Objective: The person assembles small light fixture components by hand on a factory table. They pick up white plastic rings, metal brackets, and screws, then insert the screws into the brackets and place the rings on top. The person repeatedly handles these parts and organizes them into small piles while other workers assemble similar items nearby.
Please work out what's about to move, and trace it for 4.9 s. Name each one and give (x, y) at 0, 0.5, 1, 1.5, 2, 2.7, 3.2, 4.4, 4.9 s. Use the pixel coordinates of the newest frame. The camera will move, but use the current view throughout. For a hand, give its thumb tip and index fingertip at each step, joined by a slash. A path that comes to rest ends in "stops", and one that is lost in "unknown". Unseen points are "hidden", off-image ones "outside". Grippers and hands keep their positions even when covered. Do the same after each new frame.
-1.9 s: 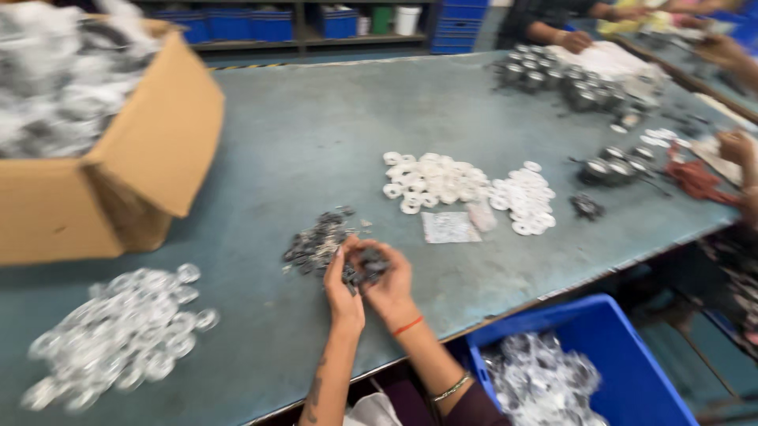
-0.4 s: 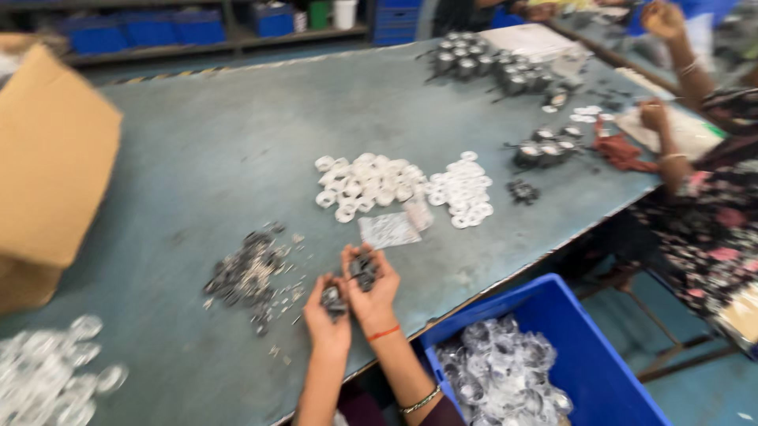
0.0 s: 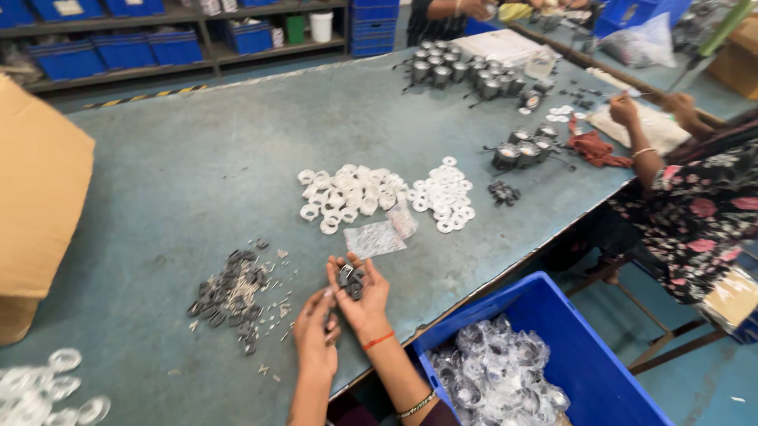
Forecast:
handful of black plastic clips: (351, 280) (340, 291) (365, 295) (360, 292) (363, 301) (388, 299) (406, 297) (495, 180) (501, 198)
left hand: (327, 296)/(329, 291) (352, 309)/(343, 294) (319, 310)/(309, 294) (323, 290)/(321, 275) (337, 281)/(345, 280) (405, 282)/(392, 258) (394, 267)/(385, 249) (389, 296)/(385, 296) (384, 292)/(384, 285)
right hand: (369, 259)/(351, 256) (361, 267)/(338, 266) (368, 267)/(356, 274) (361, 272)/(351, 280) (386, 280)/(376, 280) (385, 283)/(367, 277) (411, 271)/(402, 274) (483, 182)/(500, 172) (482, 227)/(492, 222)

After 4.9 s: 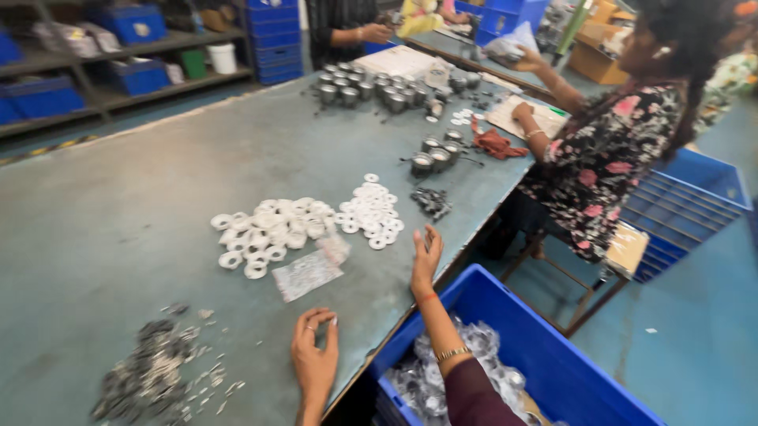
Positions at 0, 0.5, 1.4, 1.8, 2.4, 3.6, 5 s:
handful of black plastic clips: hidden hidden hidden (152, 316) (178, 302) (194, 300) (198, 296)
left hand: (333, 326)/(331, 318) outside (131, 373)/(101, 362) (107, 365)/(102, 361) (75, 368)/(95, 359) (4, 399)/(30, 384) (62, 380)/(68, 371)
right hand: (418, 235)/(426, 228) (250, 309)/(243, 305) (123, 359)/(108, 341) (137, 328)/(134, 320) (165, 309)/(158, 306) (191, 304)/(176, 295) (183, 301)/(174, 304)

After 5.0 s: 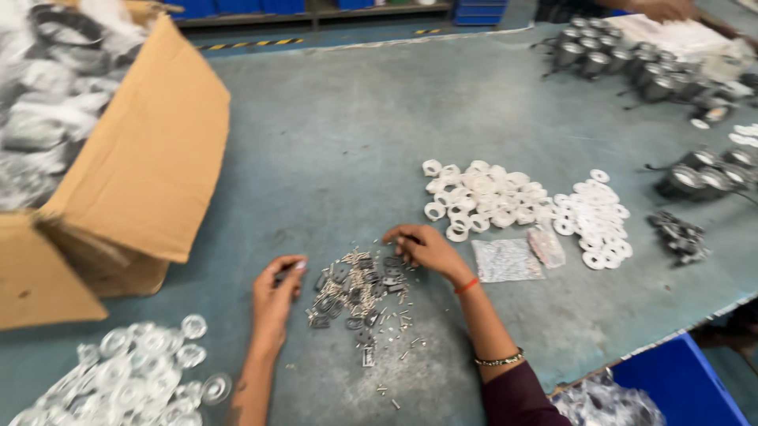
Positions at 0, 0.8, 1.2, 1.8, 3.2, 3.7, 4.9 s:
handful of black plastic clips: (409, 243) (412, 226) (411, 253) (415, 243) (399, 248) (390, 254) (371, 256)
handful of black plastic clips: (282, 276) (296, 280) (332, 285) (322, 294) (325, 289) (322, 281) (322, 283)
left hand: (301, 266)/(303, 259) (298, 261)/(302, 262) (351, 287)/(343, 266) (314, 262)/(322, 274) (355, 283)/(355, 258) (351, 276)/(333, 263) (342, 275)/(338, 272)
right hand: (397, 242)/(386, 239) (415, 214)/(404, 220) (395, 268)/(390, 253) (393, 249)/(391, 245) (378, 262)/(376, 250) (369, 268)/(365, 249) (388, 218)/(348, 235)

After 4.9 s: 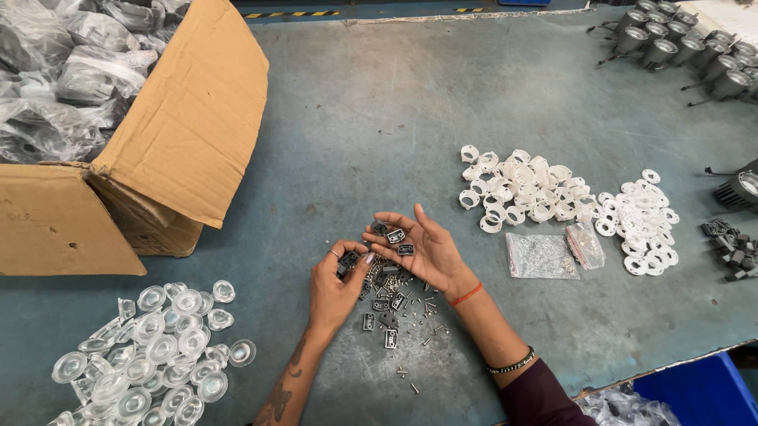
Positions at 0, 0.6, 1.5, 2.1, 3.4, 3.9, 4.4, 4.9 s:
handful of black plastic clips: (398, 240) (396, 241) (425, 234) (437, 247) (434, 285) (441, 299) (449, 307) (470, 284)
handful of black plastic clips: (347, 263) (344, 266) (320, 268) (307, 269) (329, 323) (337, 322) stops
left hand: (368, 257)/(364, 254) (362, 255)/(360, 260) (385, 281)/(373, 273) (305, 240)/(313, 253) (342, 316)/(338, 301) (348, 321)/(339, 301) (347, 320)/(338, 308) (349, 319)/(339, 310)
right hand: (420, 203)/(377, 217) (423, 207)/(381, 221) (403, 241)/(400, 240) (425, 267)/(413, 246) (429, 291)/(432, 276) (431, 302)/(436, 293) (429, 311)/(435, 295) (474, 268)/(457, 268)

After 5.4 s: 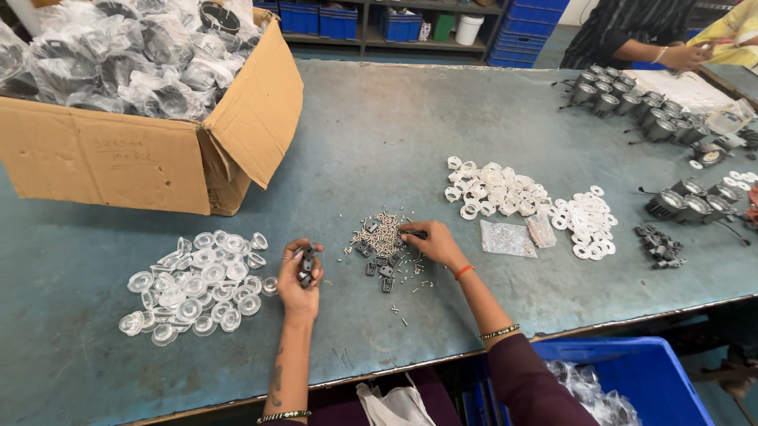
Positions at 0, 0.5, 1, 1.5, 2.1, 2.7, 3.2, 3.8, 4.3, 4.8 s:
handful of black plastic clips: (417, 235) (416, 239) (444, 236) (459, 256) (543, 267) (620, 277) (678, 234) (669, 245) (669, 245) hidden
handful of black plastic clips: (306, 266) (359, 252) (364, 248) (392, 262) hidden hidden hidden hidden hidden hidden
left hand: (298, 257)/(304, 244) (370, 256)/(361, 238) (372, 250)/(361, 239) (379, 249)/(395, 245) (495, 258)/(477, 233) (551, 285)/(544, 271) (537, 305)/(530, 301) (557, 293)/(547, 287) (401, 269)/(394, 255) (393, 278)/(376, 255)
right hand: (403, 238)/(401, 225) (405, 242)/(402, 231) (444, 219)/(433, 224) (471, 240)/(456, 229) (489, 271)/(467, 258) (639, 287)/(631, 268) (673, 230)/(678, 233) (717, 272)/(713, 264) (450, 252)/(442, 241) (402, 257)/(399, 245)

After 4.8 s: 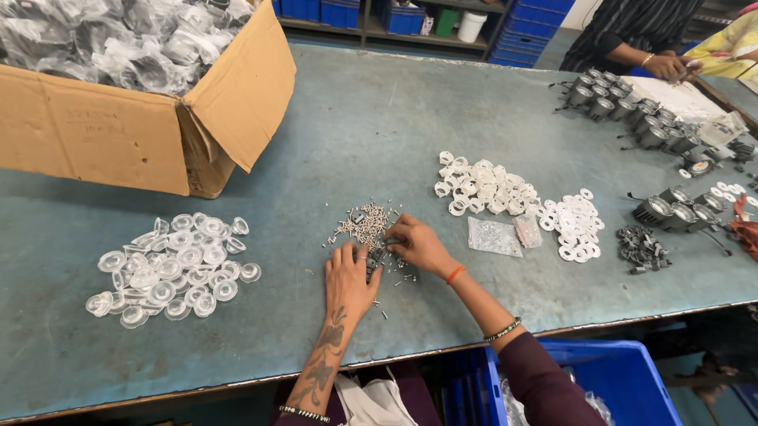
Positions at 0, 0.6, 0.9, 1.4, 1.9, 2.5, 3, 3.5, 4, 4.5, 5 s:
small bunch of black plastic clips: (391, 241) (390, 252) (414, 233) (372, 248) (406, 233) (418, 220) (415, 213) (408, 230) (466, 247) (521, 264) (498, 267)
small bunch of black plastic clips: hidden (341, 256) (332, 249) (331, 247) (356, 218) (345, 213) (371, 225) (401, 239) hidden hidden hidden
left hand: (380, 270)/(364, 246) (359, 247)/(353, 247) (312, 235)/(336, 229) (329, 233)/(330, 218) (364, 221)/(355, 212) (357, 210)/(348, 209) (362, 203)/(356, 197) (389, 215)/(400, 212) (461, 251)/(449, 235) (401, 196)/(397, 191) (379, 185)/(372, 183)
right hand: (390, 250)/(388, 237) (384, 259)/(381, 248) (413, 221)/(403, 220) (364, 249)/(372, 241) (390, 228)/(386, 230) (414, 205)/(409, 208) (427, 203)/(410, 198) (438, 218)/(417, 207) (449, 264)/(429, 252) (507, 248)/(503, 244) (474, 258)/(474, 242)

